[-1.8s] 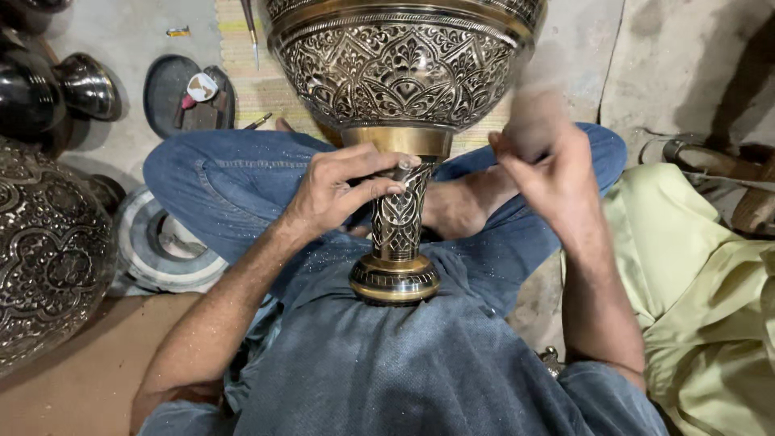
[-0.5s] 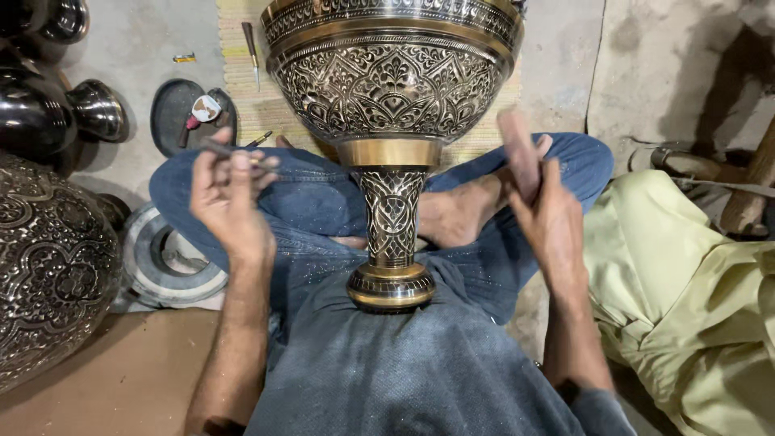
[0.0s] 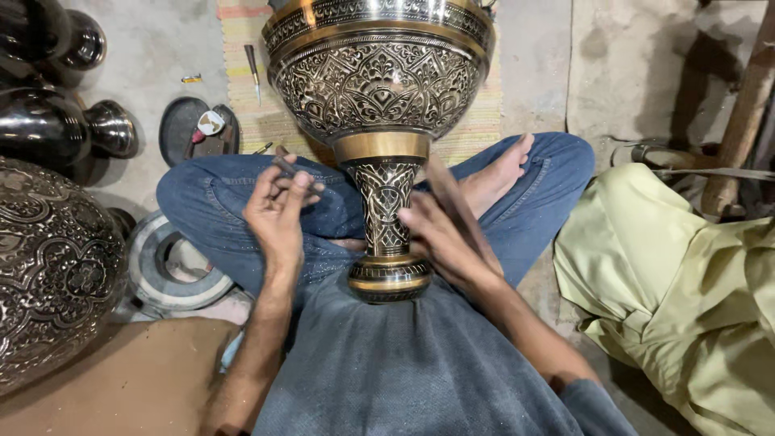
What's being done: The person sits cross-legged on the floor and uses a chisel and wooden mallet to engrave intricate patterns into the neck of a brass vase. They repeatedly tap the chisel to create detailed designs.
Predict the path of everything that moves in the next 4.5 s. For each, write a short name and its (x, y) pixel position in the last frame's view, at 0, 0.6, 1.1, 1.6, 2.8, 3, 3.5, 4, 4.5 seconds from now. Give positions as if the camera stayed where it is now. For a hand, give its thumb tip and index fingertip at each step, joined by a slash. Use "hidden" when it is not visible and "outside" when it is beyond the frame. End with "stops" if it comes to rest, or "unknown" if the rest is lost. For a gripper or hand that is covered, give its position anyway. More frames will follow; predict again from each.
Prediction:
small metal chisel: (292, 171) (306, 180) (352, 198) (361, 242) (419, 219) (421, 222) (417, 226) (421, 223) (422, 220)
wooden mallet stick: (458, 208) (447, 213) (452, 219) (447, 221) (469, 204) (482, 197) (480, 215) (485, 199) (479, 199)
left hand: (302, 175)/(292, 156) (316, 185)/(307, 166) (359, 202)/(353, 180) (377, 242)/(369, 227) (420, 239)/(415, 213) stops
right hand: (400, 212)/(398, 189) (383, 224)/(368, 200) (393, 214)/(366, 206) (379, 206)/(364, 201) (481, 233)/(489, 195) (488, 215)/(494, 185) (487, 230)/(497, 201) (501, 221)/(507, 192) (485, 229)/(494, 201)

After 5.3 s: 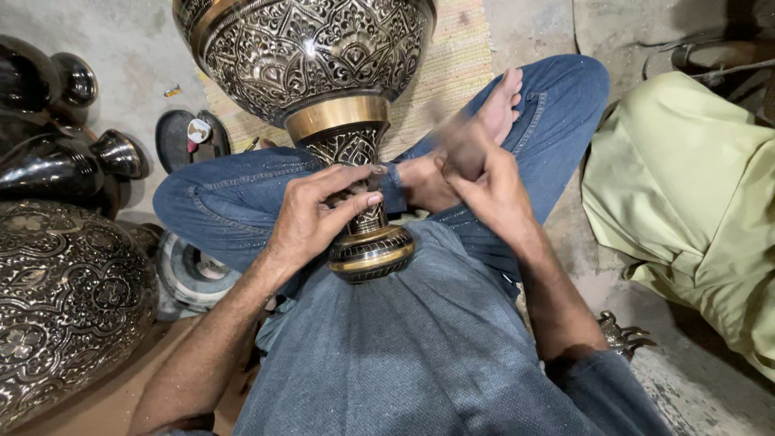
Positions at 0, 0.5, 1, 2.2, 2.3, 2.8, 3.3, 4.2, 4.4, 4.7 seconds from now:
small metal chisel: (375, 177) (372, 179) (373, 185) (371, 179) (361, 182) (340, 173) stops
wooden mallet stick: (463, 143) (436, 165) (440, 166) (463, 124) (425, 167) (388, 126) (427, 59) (423, 86) (408, 126) (408, 137)
left hand: (374, 202)/(376, 171) (373, 204)/(375, 174) (375, 204)/(373, 174) (362, 204)/(366, 179) (359, 201)/(361, 178) (346, 192)/(342, 164) stops
right hand: (451, 181)/(453, 149) (447, 184)/(448, 156) (460, 179)/(461, 139) (450, 181)/(446, 149) (451, 182)/(443, 148) (418, 149)/(400, 110) (409, 137)/(403, 113) (430, 147)/(417, 108) (427, 145)/(419, 110) (431, 155)/(422, 119)

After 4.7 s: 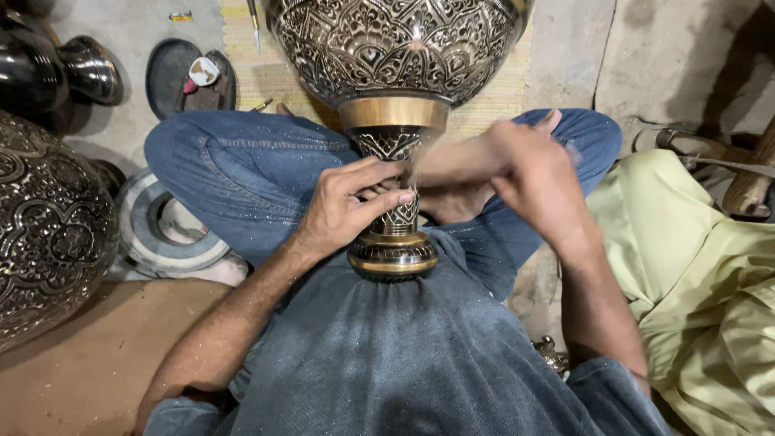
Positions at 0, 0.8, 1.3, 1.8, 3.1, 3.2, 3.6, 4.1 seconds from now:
small metal chisel: (406, 176) (411, 173) (414, 172) (414, 179) (418, 181) (417, 179) (405, 159) hidden
wooden mallet stick: (472, 159) (509, 140) (504, 144) (477, 162) (481, 168) (523, 141) (508, 142) outside
left hand: (405, 201)/(410, 172) (404, 198)/(409, 170) (404, 198)/(413, 169) (405, 196)/(414, 169) (405, 199)/(415, 172) (403, 200)/(415, 173) (391, 183)/(396, 162) outside
right hand: (488, 181)/(494, 146) (488, 174)/(495, 145) (488, 178)/(495, 146) (495, 179)/(499, 145) (501, 185)/(499, 146) (499, 188)/(500, 149) (502, 162)/(507, 141) (517, 11)/(522, 4)

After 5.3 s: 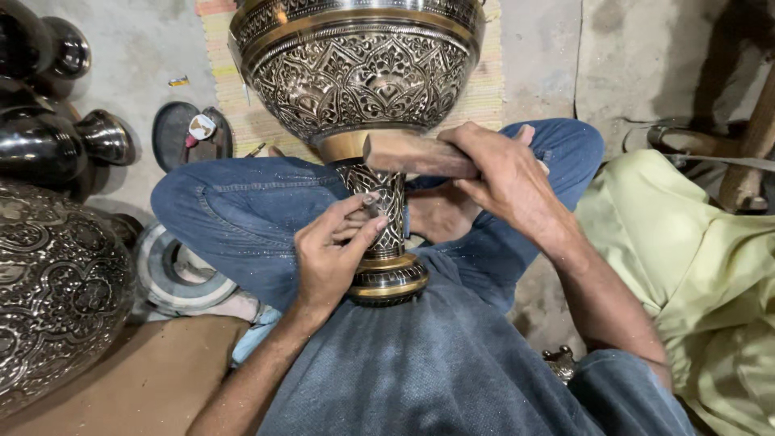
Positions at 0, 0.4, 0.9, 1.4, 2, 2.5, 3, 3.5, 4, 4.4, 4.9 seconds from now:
small metal chisel: (368, 203) (364, 201) (365, 203) (370, 207) (371, 214) (379, 209) (379, 208) (378, 216) stops
wooden mallet stick: (436, 157) (441, 159) (438, 146) (441, 162) (451, 169) (443, 166) (451, 133) (447, 177) (447, 177) (439, 168) (434, 159)
left hand: (378, 220)/(370, 193) (380, 218)/(365, 193) (381, 221)/(365, 193) (383, 222)/(368, 195) (386, 225)/(372, 196) (387, 227)/(376, 197) (385, 229)/(374, 196) (388, 235)/(378, 203) (389, 237)/(381, 206) (381, 238)/(372, 211) (382, 240)/(373, 211)
right hand: (459, 182)/(448, 135) (453, 177)/(443, 136) (463, 164)/(453, 121) (462, 177)/(456, 139) (466, 181)/(458, 146) (456, 179)/(455, 153) (452, 182)/(445, 143) (457, 184)/(453, 162) (459, 185)/(451, 161) (451, 183)/(434, 150) (445, 177)/(459, 157)

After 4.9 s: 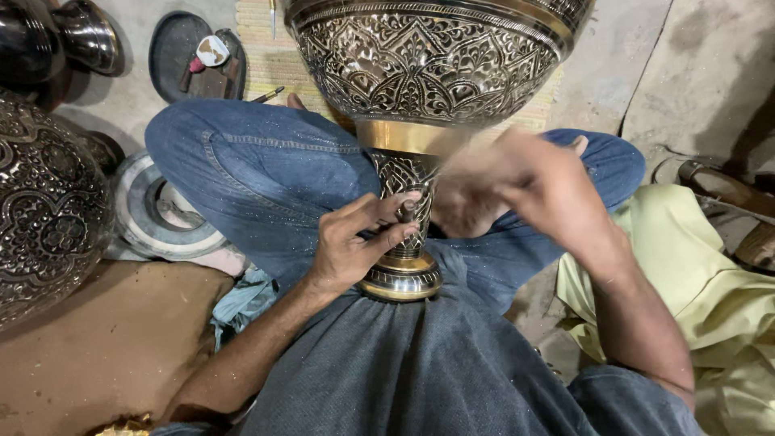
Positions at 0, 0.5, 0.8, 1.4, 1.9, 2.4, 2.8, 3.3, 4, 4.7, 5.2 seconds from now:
small metal chisel: (407, 210) (403, 215) (405, 214) (387, 213) (388, 210) (389, 212) (387, 216) (387, 218) (387, 213) (361, 208) (305, 143)
wooden mallet stick: (484, 160) (487, 185) (480, 181) (476, 170) (470, 138) (544, 108) (473, 182) (481, 181) (473, 166) (490, 160) (545, 196)
left hand: (410, 236)/(407, 203) (410, 235)/(407, 204) (408, 234)/(406, 206) (395, 230)/(391, 207) (396, 232)/(390, 202) (395, 231)/(391, 200) (397, 229)/(389, 206) (396, 230)/(390, 196) (392, 229)/(394, 207) (365, 207)/(367, 184) (310, 147)/(299, 119)
right hand: (491, 183)/(513, 165) (498, 197)/(499, 165) (497, 199)/(498, 169) (491, 188)/(489, 156) (481, 180)/(484, 148) (495, 166)/(493, 143) (486, 187)/(474, 156) (489, 188)/(485, 158) (492, 183)/(490, 156) (512, 186)/(523, 148) (521, 231)/(572, 201)

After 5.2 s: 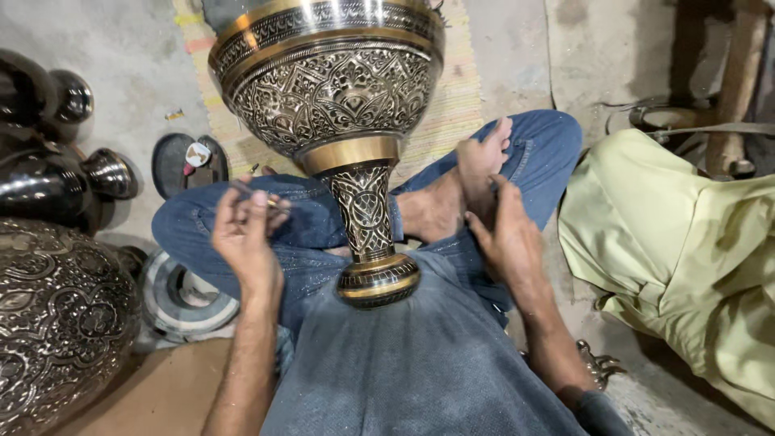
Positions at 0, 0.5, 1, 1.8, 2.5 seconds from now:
engraved brass vase: (341, 117) (344, 112) (331, 111) stops
small metal chisel: (257, 195) (316, 217) (322, 206) (271, 210) (269, 205)
wooden mallet stick: (476, 179) (423, 199) (396, 197) (392, 202) hidden
left hand: (260, 196)/(248, 178) (319, 223)/(313, 205) (326, 213)/(335, 206) (277, 213)/(284, 204) (278, 209)/(283, 201)
right hand: (468, 215)/(499, 176) (364, 218)/(367, 191) (346, 202)/(343, 188) (345, 211)/(352, 188) (366, 196)/(327, 196)

